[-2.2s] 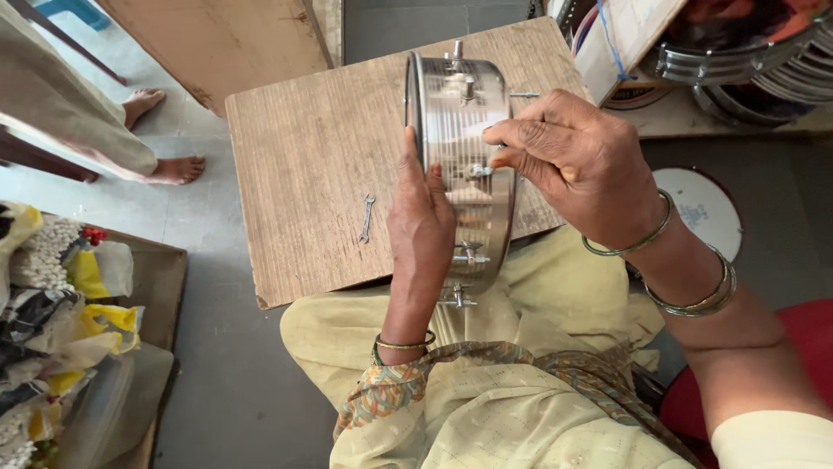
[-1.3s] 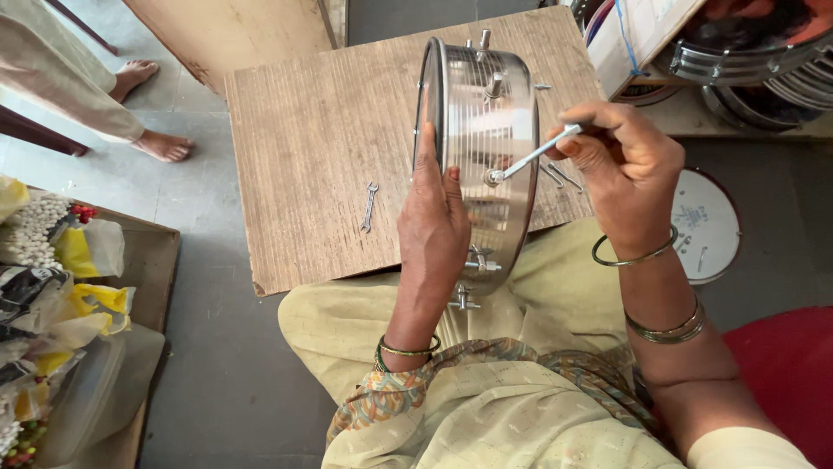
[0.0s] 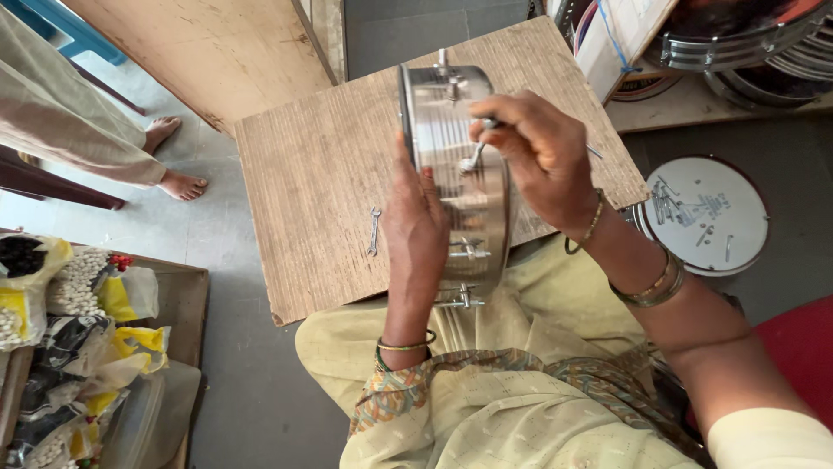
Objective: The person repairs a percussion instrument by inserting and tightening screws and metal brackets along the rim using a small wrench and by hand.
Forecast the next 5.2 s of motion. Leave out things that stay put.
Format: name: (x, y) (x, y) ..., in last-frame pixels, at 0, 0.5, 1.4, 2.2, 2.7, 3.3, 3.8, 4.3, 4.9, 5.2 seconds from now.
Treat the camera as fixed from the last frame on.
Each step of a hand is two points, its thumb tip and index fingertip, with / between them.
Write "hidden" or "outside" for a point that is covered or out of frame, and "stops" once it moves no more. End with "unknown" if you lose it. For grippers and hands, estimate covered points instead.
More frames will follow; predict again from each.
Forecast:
steel drum: (456, 182) (468, 184) (473, 175) (463, 171) (461, 172) stops
metal hook tension rod: (478, 151) (467, 132) (417, 144) (377, 141) (377, 146) (373, 134) (409, 146) (415, 148) (426, 153) (433, 155)
small metal nut: (491, 124) (481, 129) (466, 138) (428, 145) (442, 134) (457, 122) (481, 111) (476, 114) stops
left hand: (428, 172)/(395, 131) (439, 174)/(429, 125) (413, 159)/(408, 133) (376, 137)/(375, 136) (373, 141)/(372, 139) (368, 135)/(344, 110) (375, 139)/(383, 122) (392, 142)/(382, 110) (407, 146)/(394, 119) (422, 150)/(388, 114)
right hand: (481, 129)/(472, 108) (489, 135)/(480, 116) (455, 146)/(457, 131) (415, 169)/(422, 135) (408, 157)/(409, 141) (444, 124)/(448, 119) (468, 114)/(471, 106) (464, 116)/(468, 107) stops

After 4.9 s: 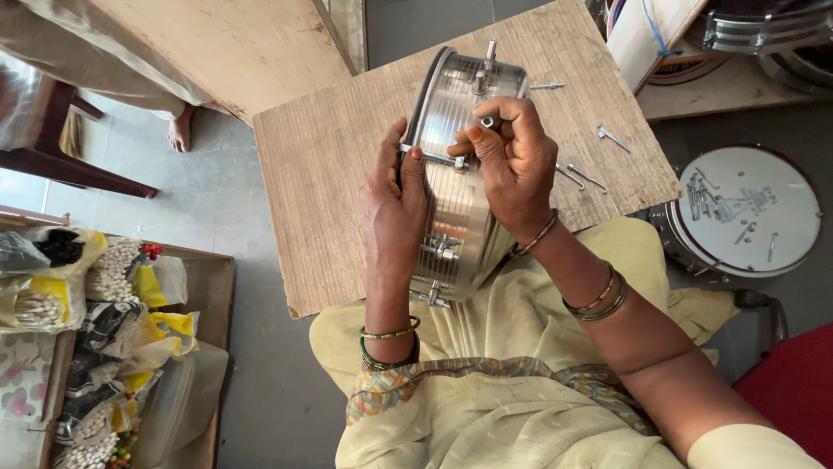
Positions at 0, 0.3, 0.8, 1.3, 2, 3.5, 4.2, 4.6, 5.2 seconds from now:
steel drum: (463, 176) (464, 176) (468, 174) (473, 176) (487, 169) (485, 179) (461, 173) stops
metal hook tension rod: (436, 156) (442, 159) (447, 157) (460, 157) (481, 164) (469, 163) (457, 158) (466, 151) (466, 158)
small metal nut: (487, 122) (487, 122) (500, 106) (488, 86) (507, 103) (523, 161) (479, 138) (495, 139) (482, 154)
left hand: (416, 150)/(404, 122) (431, 154)/(398, 117) (453, 173)/(434, 122) (456, 162)/(456, 135) (482, 127)/(484, 73) (445, 163)/(430, 129) (460, 163)/(442, 121) (465, 163)/(454, 121) (468, 169)/(462, 130)
right hand: (473, 124)/(479, 112) (473, 124)/(479, 113) (494, 113)/(487, 89) (488, 89)/(479, 75) (505, 108)/(503, 92) (520, 168)/(525, 154) (482, 143)/(483, 133) (499, 143)/(497, 133) (484, 154)/(484, 142)

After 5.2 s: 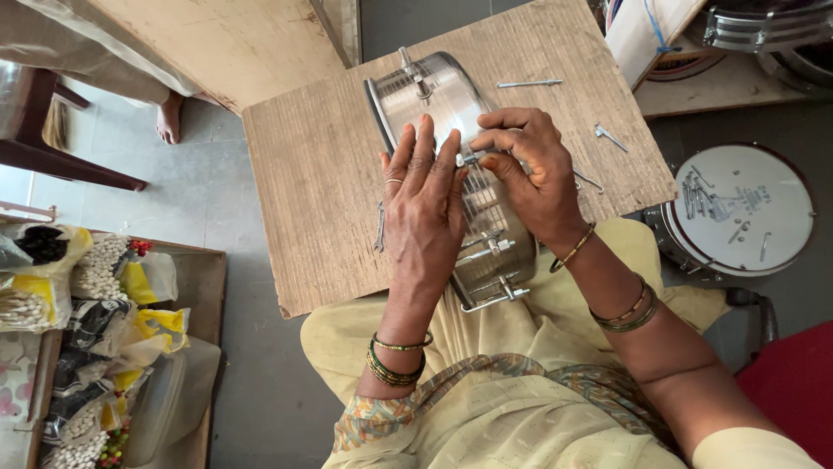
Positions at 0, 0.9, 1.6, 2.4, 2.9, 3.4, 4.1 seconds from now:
left hand: (462, 171)/(455, 131) (461, 170)/(457, 132) (459, 170)/(457, 133) (463, 170)/(452, 134) (463, 170)/(451, 134) (461, 174)/(427, 113) (463, 175)/(428, 115)
right hand: (478, 156)/(478, 144) (467, 145)/(476, 143) (476, 156)/(476, 132) (488, 152)/(472, 142) (502, 162)/(473, 143) (487, 170)/(468, 147) (496, 168)/(470, 152)

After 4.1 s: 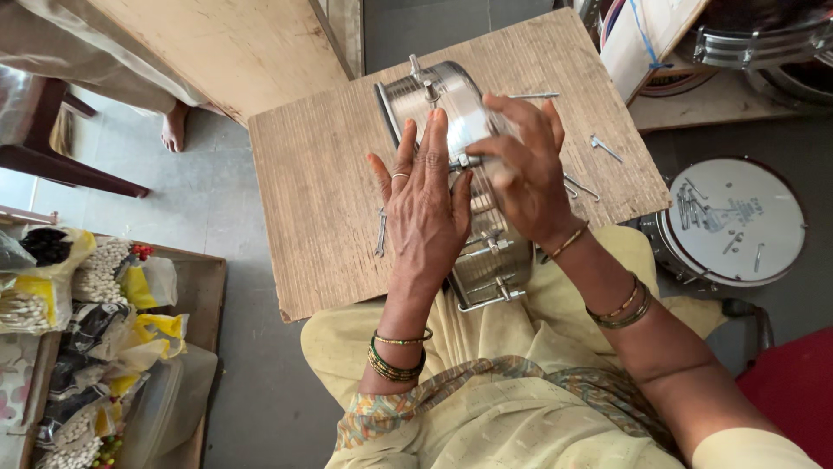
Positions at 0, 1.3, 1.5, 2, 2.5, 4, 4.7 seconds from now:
steel drum: (458, 181) (465, 176) (463, 174) (467, 175) (466, 173) (470, 167) (449, 188)
metal hook tension rod: (454, 164) (452, 159) (451, 158) (454, 153) (456, 154) (448, 144) (432, 171)
small metal nut: (474, 160) (484, 149) (483, 147) (487, 145) (491, 146) (489, 141) (464, 164)
left hand: (466, 174)/(433, 115) (481, 169)/(387, 115) (477, 168)/(389, 115) (480, 163)/(399, 106) (482, 163)/(405, 105) (438, 249)/(435, 238) (401, 114)/(392, 98)
right hand: (498, 165)/(473, 151) (481, 150)/(484, 138) (485, 154)/(487, 128) (484, 150)/(487, 131) (484, 150)/(490, 137) (495, 238)/(501, 229) (504, 245)/(492, 244)

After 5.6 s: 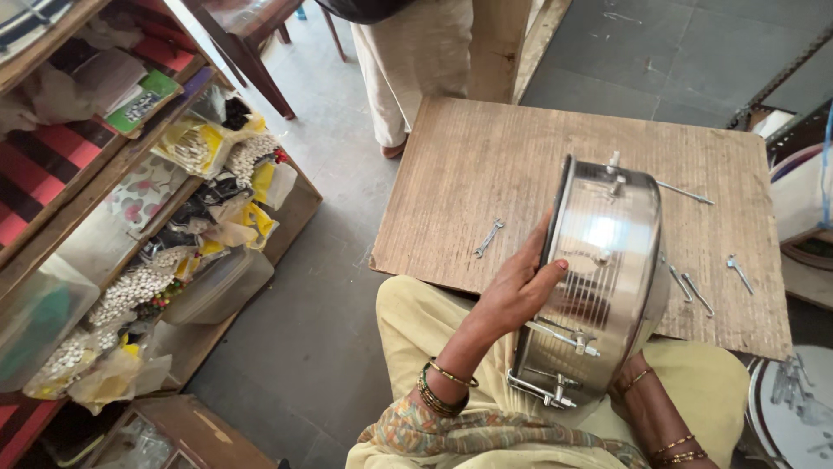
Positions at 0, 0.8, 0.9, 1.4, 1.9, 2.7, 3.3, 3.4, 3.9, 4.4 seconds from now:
steel drum: (596, 280) (584, 241) (569, 239) (626, 234) (626, 241) (635, 238) (629, 231) (639, 229) (627, 223) (625, 222)
metal hook tension rod: (557, 335) (518, 352) (512, 349) (574, 339) (573, 346) (581, 346) (578, 339) (590, 337) (577, 338) (577, 337)
small metal nut: (591, 350) (543, 369) (541, 367) (596, 354) (597, 361) (603, 360) (601, 354) (613, 351) (602, 352) (601, 350)
metal hook rod with nut: (698, 293) (698, 293) (698, 293) (698, 289) (697, 284) (702, 292) (727, 308) (720, 304) (707, 299) (638, 280)
metal hook rod with nut: (679, 283) (679, 283) (679, 283) (679, 283) (678, 283) (640, 293) stops
left hand: (563, 262)/(551, 206) (535, 267)/(525, 228) (533, 260)/(520, 221) (568, 254)/(553, 214) (569, 255)/(556, 216) (576, 250)/(564, 212) (572, 246)/(559, 209) (581, 241)/(571, 203) (571, 237)/(561, 201) (573, 233)/(561, 198)
right hand: (604, 284)/(569, 281) (625, 247)/(603, 238) (626, 260)/(609, 253) (707, 310)/(706, 307) (689, 300)/(700, 300) (711, 310)/(716, 309) (715, 303)/(716, 299) (706, 303)/(709, 294) (713, 295)/(717, 287) (681, 302)/(686, 297)

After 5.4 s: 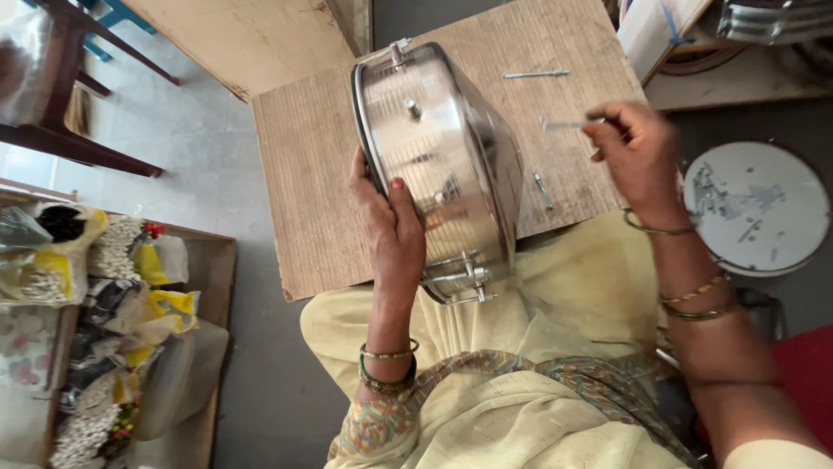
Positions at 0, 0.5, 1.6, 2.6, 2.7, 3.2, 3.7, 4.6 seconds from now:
steel drum: (436, 169) (428, 177) (437, 178) (453, 179) (457, 175) (458, 168) (456, 171) (466, 168)
metal hook tension rod: (452, 276) (449, 263) (456, 266) (467, 264) (470, 262) stops
small metal nut: (482, 274) (481, 256) (487, 259) (497, 261) (497, 261) stops
metal hook rod with nut: (570, 124) (454, 171) (494, 152) (445, 180) (449, 175) (448, 162) (452, 167) (458, 165)
left hand: (394, 185)/(361, 152) (396, 160)/(353, 128) (408, 158)/(365, 122) (419, 179)/(401, 153) (427, 184)/(400, 155) (434, 188)/(394, 149) (438, 188)/(394, 150) (442, 187)/(405, 147)
right hand: (589, 124)/(589, 117) (448, 180)/(455, 151) (519, 135)/(513, 122) (472, 187)/(482, 165) (476, 182)/(485, 162) (482, 169)/(487, 156) (489, 181)/(493, 146) (533, 193)/(503, 161)

